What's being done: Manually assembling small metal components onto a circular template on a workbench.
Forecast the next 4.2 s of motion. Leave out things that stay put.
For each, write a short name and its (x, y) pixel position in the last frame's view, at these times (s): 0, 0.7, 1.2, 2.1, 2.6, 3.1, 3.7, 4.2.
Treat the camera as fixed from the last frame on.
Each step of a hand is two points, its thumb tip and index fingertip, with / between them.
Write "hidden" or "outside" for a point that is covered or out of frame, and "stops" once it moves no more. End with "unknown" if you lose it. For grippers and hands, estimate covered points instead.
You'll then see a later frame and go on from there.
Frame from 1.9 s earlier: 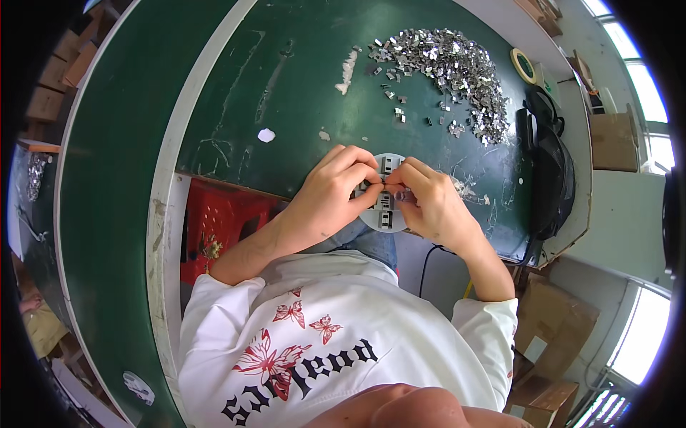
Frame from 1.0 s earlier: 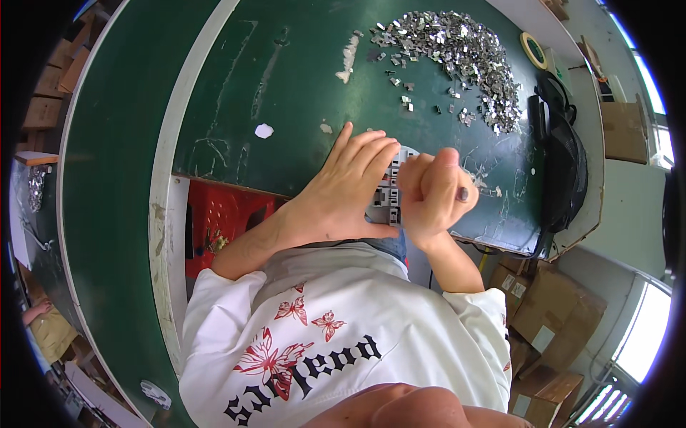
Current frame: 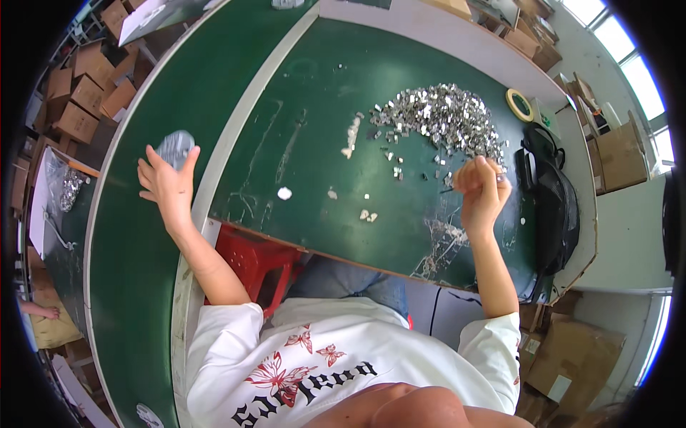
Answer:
round grey plastic socket plate: (175, 152) (166, 170) stops
round grey plastic socket plate: (287, 3) (287, 3) (287, 3) (332, 21) (393, 227) (398, 237) stops
wooden-handled screwdriver: (491, 178) (430, 208) (427, 208) (439, 187) (480, 206) (464, 222) (443, 228) (441, 228)
small metal clip: hidden hidden hidden hidden (445, 187) (422, 220) (404, 230) (404, 231)
left hand: (201, 151)/(156, 143) (330, 72)/(327, 59) (281, 28)/(279, 14) (305, 24)/(313, 17) (353, 255)/(368, 250) (394, 242)/(396, 235) stops
right hand: (480, 157)/(477, 186) (454, 164)/(440, 195) (445, 168)/(433, 198) (428, 183)/(431, 176) (452, 200)/(450, 189) (429, 223)/(429, 218) (414, 233)/(410, 229) (414, 233)/(411, 229)

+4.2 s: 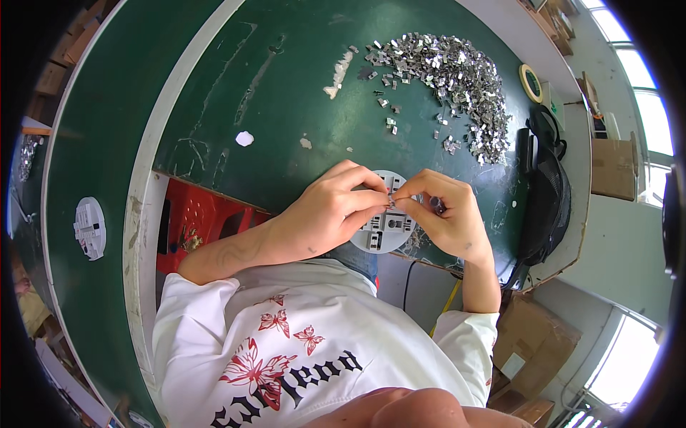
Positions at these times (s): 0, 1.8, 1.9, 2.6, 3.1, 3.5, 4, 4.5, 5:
wooden-handled screwdriver: (436, 203) (457, 196) (456, 196) (429, 137) (436, 151) (454, 216) (446, 230) (436, 231) (414, 232)
small metal clip: hidden hidden hidden hidden (405, 142) (400, 206) (394, 211) (391, 213) (379, 208)
left hand: (380, 212)/(387, 203) (373, 255)/(384, 173) (372, 254)/(384, 173) (371, 252)/(384, 173) (372, 253)/(384, 174) (379, 214)/(384, 203) (377, 214)/(378, 209) (377, 213)/(377, 209) (365, 210)/(366, 205)
right hand: (402, 203)/(400, 198) (450, 153)/(432, 211) (446, 154)/(428, 210) (404, 130)/(411, 125) (406, 147)/(411, 139) (407, 219)/(406, 205) (400, 219)/(404, 211) (396, 219)/(400, 213) (397, 214)/(393, 207)

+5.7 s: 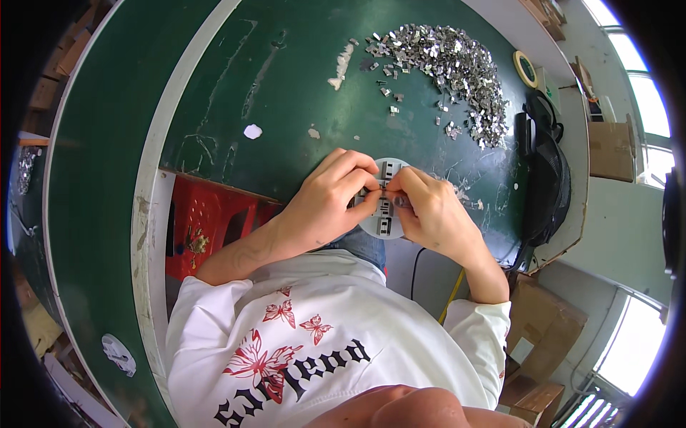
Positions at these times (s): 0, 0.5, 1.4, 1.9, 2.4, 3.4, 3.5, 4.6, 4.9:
round grey plastic socket plate: (386, 198) (387, 199) (373, 191) (119, 81) (92, 134) stops
wooden-handled screwdriver: (401, 200) (452, 198) (488, 201) (456, 166) hidden hidden hidden (386, 178) hidden
left hand: (370, 194)/(371, 188) (385, 224)/(391, 169) (366, 223)/(371, 140) (161, 78)/(116, 76) (419, 138)/(425, 133) (415, 146)/(422, 147) (414, 148)/(418, 147) outside outside
right hand: (401, 202)/(400, 195) (476, 173)/(457, 217) (508, 168)/(478, 209) (476, 117)/(469, 159) (387, 152)/(395, 156) (380, 164)/(384, 162) (380, 164)/(385, 163) (374, 164)/(393, 173) (375, 171)/(391, 174)

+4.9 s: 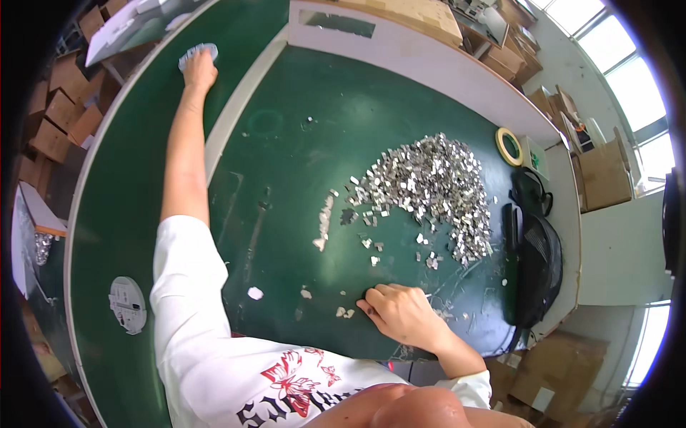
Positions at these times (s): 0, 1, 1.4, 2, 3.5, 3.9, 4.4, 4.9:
round grey plastic socket plate: (198, 56) (398, 291) (383, 328) (382, 324) (378, 323) stops
wooden-handled screwdriver: hidden hidden hidden (433, 266) (422, 314) (418, 321) (399, 330) (399, 329)
small metal clip: hidden hidden hidden (408, 259) (385, 320) (386, 318) (377, 315) hidden
left hand: (207, 69)/(208, 52) (347, 342)/(361, 332) (340, 355)/(348, 347) (378, 351)/(380, 299) (378, 331)/(378, 325) (373, 328)/(374, 323) (360, 327)/(367, 319) (367, 336)/(368, 314)
right hand: (364, 306)/(379, 306) (403, 244)/(397, 232) (394, 210)/(393, 201) (414, 266)/(409, 256) (392, 319)/(391, 316) (397, 317)/(397, 317) (395, 319)/(389, 318) (388, 325)/(393, 330)

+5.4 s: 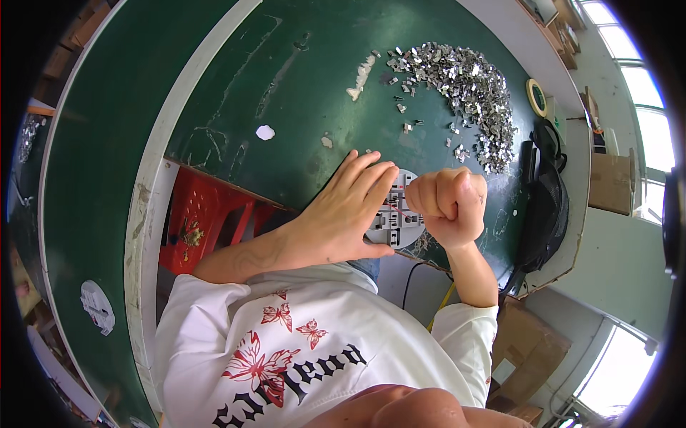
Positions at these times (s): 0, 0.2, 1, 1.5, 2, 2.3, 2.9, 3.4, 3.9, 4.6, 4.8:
round grey plastic socket plate: (393, 209) (392, 208) (393, 205) (392, 204) (394, 203) (393, 204) (391, 204) (390, 204) (391, 205) (388, 203) (367, 186)
wooden-handled screwdriver: (442, 196) (458, 194) (456, 131) (465, 211) (442, 225) (439, 225) (420, 219) (414, 210) (445, 204) (455, 210) (486, 227)
small metal clip: hidden hidden (421, 120) (413, 196) (405, 204) (402, 206) (390, 199) (389, 195) hidden hidden hidden
left hand: (386, 247)/(394, 169) (386, 246)/(395, 169) (386, 241)/(395, 165) (391, 226)/(400, 185) (390, 208)/(392, 203) (389, 208)/(392, 203) (379, 203)/(378, 198) (378, 200)/(378, 194) (388, 234)/(392, 172) (378, 243)/(390, 162) (354, 222)/(357, 132)
right hand: (462, 172)/(454, 218) (442, 174)/(445, 215) (433, 121)/(428, 111) (425, 204)/(424, 193) (413, 213)/(417, 210) (410, 212)/(414, 207) (405, 206)/(405, 199) (411, 209)/(401, 196) (475, 191)/(462, 221) (447, 186)/(438, 222) (489, 197)/(467, 227)

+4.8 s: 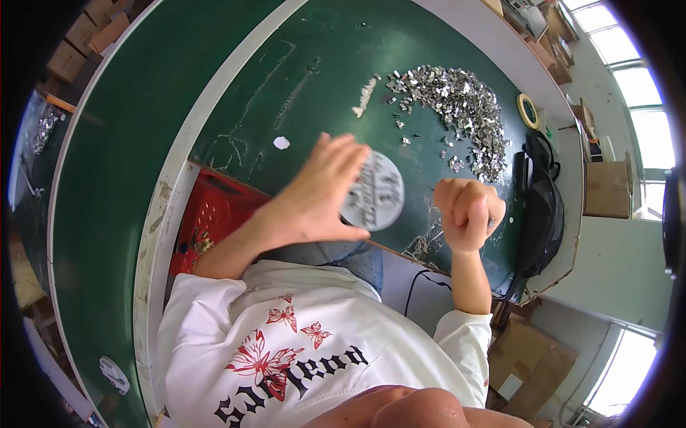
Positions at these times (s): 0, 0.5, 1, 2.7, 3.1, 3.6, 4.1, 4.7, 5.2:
round grey plastic socket plate: (371, 190) (182, 75) (162, 136) stops
round grey plastic socket plate: hidden hidden outside (392, 204) stops
wooden-handled screwdriver: (477, 218) (472, 201) (413, 215) (479, 211) (451, 214) (440, 210) (421, 212) (399, 224) (440, 193)
small metal clip: hidden hidden hidden (433, 197) (407, 201) (398, 200) (394, 195) hidden hidden
left hand: (360, 226)/(362, 144) (191, 85)/(146, 72) outside (347, 225)/(365, 222) (381, 212)/(391, 204) (386, 207)/(392, 200) (380, 203)/(385, 195) (377, 204)/(382, 195) (383, 244)/(392, 169)
right hand: (476, 188)/(461, 221) (468, 176)/(463, 209) (399, 190)/(413, 203) (443, 199)/(442, 188) (419, 207)/(417, 200) (411, 204)/(407, 197) (408, 205)/(407, 197) (407, 218)/(398, 204) (470, 159)/(460, 206)

